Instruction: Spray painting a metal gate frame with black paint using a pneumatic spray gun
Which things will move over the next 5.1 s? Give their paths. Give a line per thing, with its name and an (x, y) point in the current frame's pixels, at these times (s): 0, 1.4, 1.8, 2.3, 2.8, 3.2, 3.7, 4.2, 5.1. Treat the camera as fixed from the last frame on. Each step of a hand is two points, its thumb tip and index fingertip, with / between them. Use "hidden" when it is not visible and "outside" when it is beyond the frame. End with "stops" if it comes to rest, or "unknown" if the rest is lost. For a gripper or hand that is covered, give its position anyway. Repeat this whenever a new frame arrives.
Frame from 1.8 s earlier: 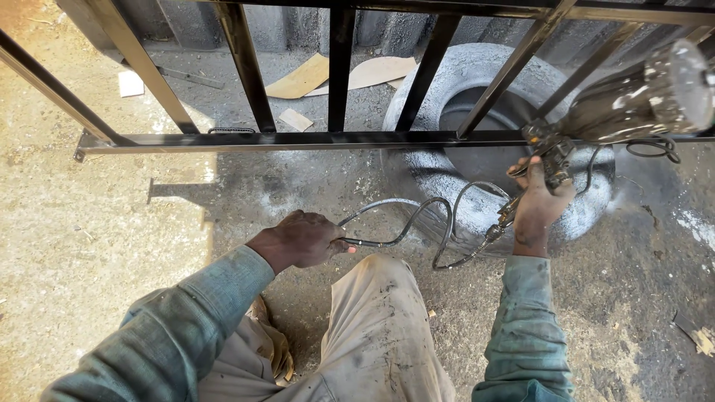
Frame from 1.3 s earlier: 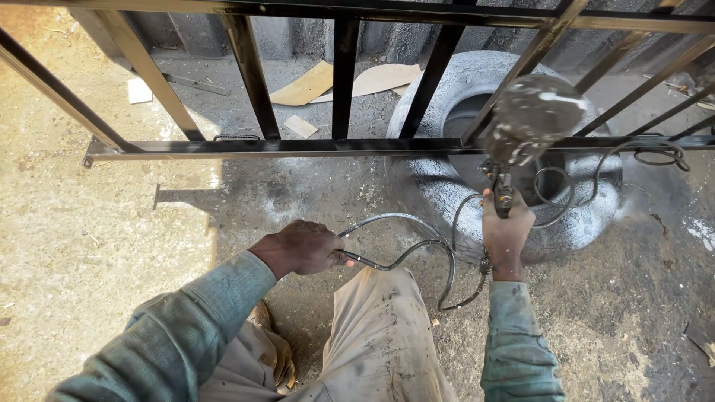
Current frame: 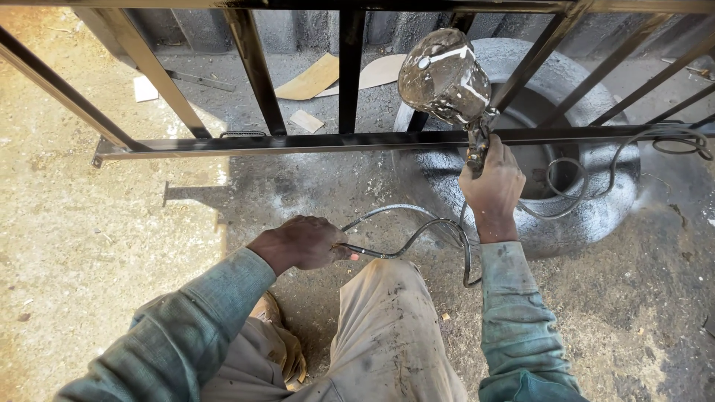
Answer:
paint spray gun with cup: (458, 103) (458, 132) (454, 138) (470, 142) (454, 138) (529, 147) (422, 131) (346, 133) (316, 125)
black air hose: (416, 234) (406, 252) (407, 255) (398, 261) (388, 259) (394, 245) (366, 258) (342, 266) (335, 274)
left hand: (356, 254)/(344, 249) (355, 253)/(331, 256) (358, 253)/(340, 255) (350, 254)/(330, 259) (337, 249)/(305, 265) (346, 247)/(316, 263) (313, 252)/(297, 260) (282, 267)/(269, 270) (270, 293)/(262, 293)
right hand: (470, 156)/(491, 137) (456, 188)/(470, 183) (452, 189)/(468, 177) (445, 190)/(448, 191) (428, 187)/(429, 191) (495, 189)/(496, 196) (407, 184)/(408, 186) (345, 186)/(352, 192) (325, 181)/(334, 186)

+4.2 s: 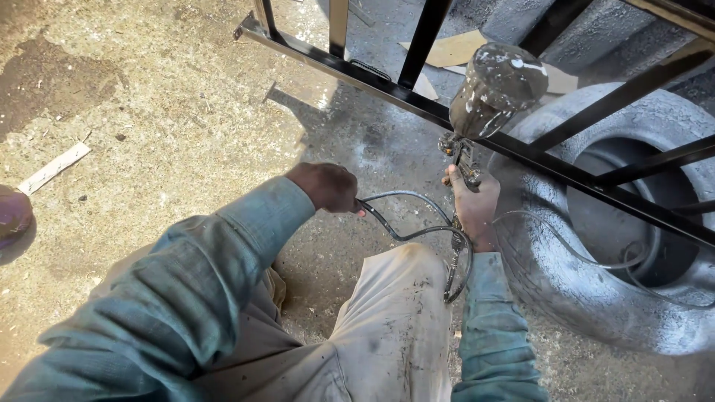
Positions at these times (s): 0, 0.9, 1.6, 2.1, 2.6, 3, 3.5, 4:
paint spray gun with cup: (483, 112) (458, 89) (358, 42) (276, 34) (223, 47) (242, 63) (281, 88) (387, 100)
black air hose: (413, 234) (400, 238) (372, 221) (292, 200) (256, 195) (260, 204) (275, 230) (325, 219)
left hand: (360, 206)/(345, 203) (335, 223)/(326, 219) (328, 255)/(321, 244) (322, 273)/(321, 275) (307, 249)/(298, 250) (309, 256)/(294, 254) (331, 272)/(313, 268) (343, 283)/(336, 267)
right hand: (450, 163)/(453, 172) (435, 148)/(439, 158) (353, 104)/(361, 98) (278, 97)/(285, 90) (249, 99)/(250, 90) (261, 111)/(271, 95) (299, 134)/(311, 120) (374, 149)/(392, 142)

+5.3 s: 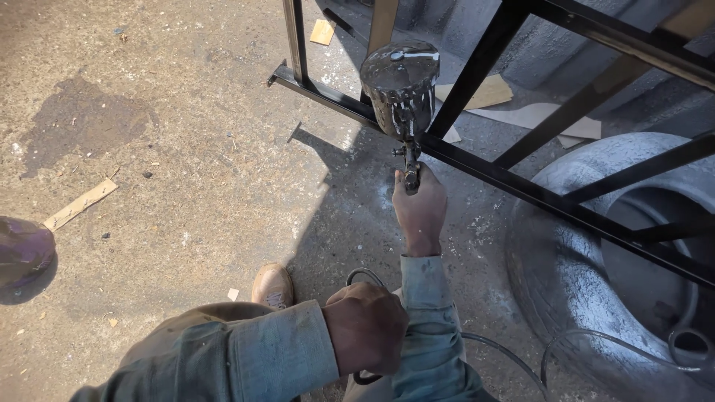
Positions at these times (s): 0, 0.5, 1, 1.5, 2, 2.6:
paint spray gun with cup: (404, 112) (406, 117) (412, 117) (378, 82) (378, 81) (344, 32)
black air hose: (362, 271) (361, 276) (366, 268) (348, 242) (346, 238) (316, 217)
left hand: (387, 356)/(379, 338) (383, 349)/(373, 334) (384, 341)/(372, 329) (382, 317)/(376, 314) (386, 304)/(379, 303) (364, 286)/(360, 289)
right hand: (399, 173)/(407, 173) (400, 179)/(410, 181) (398, 177)/(408, 177) (360, 144)/(363, 138) (359, 143)/(362, 138) (321, 101)/(322, 100)

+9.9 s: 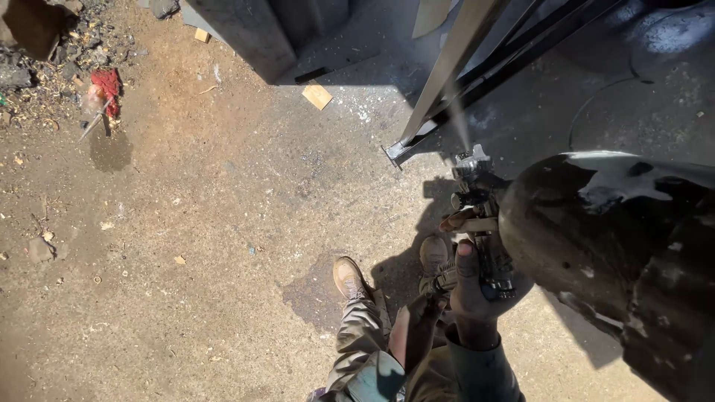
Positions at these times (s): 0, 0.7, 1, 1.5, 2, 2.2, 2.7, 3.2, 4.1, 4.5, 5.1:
paint spray gun with cup: (559, 240) (473, 183) (453, 173) (480, 164) (681, 199) outside hidden hidden (591, 79) (647, 76) outside
black air hose: (430, 293) (402, 289) (392, 288) (407, 294) (450, 369) (497, 295) outside (600, 394) (641, 188) (656, 173) (692, 127)
left hand: (410, 318)/(404, 317) (391, 281)/(394, 302) (396, 291)/(395, 285) (399, 312)/(402, 293) (454, 385)/(457, 368) (467, 396)/(467, 362) outside outside/(609, 399) (517, 314)/(531, 321) (541, 297)/(537, 296) (535, 287)/(542, 271)
right hand: (460, 249)/(523, 242) (420, 212)/(413, 209) (414, 202)/(410, 201) (436, 209)/(429, 211) (523, 281)/(519, 270) (649, 336)/(632, 336) unknown

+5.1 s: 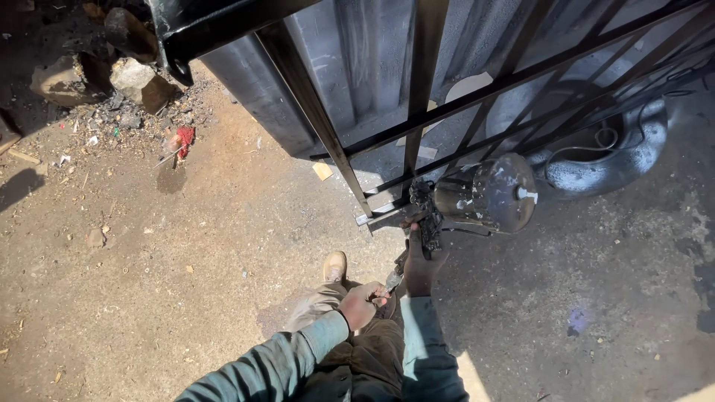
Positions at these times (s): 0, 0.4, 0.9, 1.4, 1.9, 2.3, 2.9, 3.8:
paint spray gun with cup: (460, 201) (433, 205) (472, 204) (491, 164) (478, 163) (480, 158) (521, 233) (580, 135)
black air hose: (464, 231) (436, 239) (389, 238) (398, 188) (406, 194) (408, 199) (401, 205) (433, 196)
left hand: (375, 302)/(384, 296) (355, 295)/(358, 292) (365, 285)/(367, 277) (344, 263)/(354, 246) (324, 255)/(332, 246) (323, 252)/(331, 244) (353, 252)/(366, 238) (419, 232)/(415, 241)
right hand: (411, 227)/(414, 223) (390, 224)/(400, 228) (413, 221)/(419, 226) (437, 173)/(440, 172) (433, 173)/(442, 172) (435, 175)/(434, 175) (444, 230)/(457, 248) (514, 151)/(519, 154)

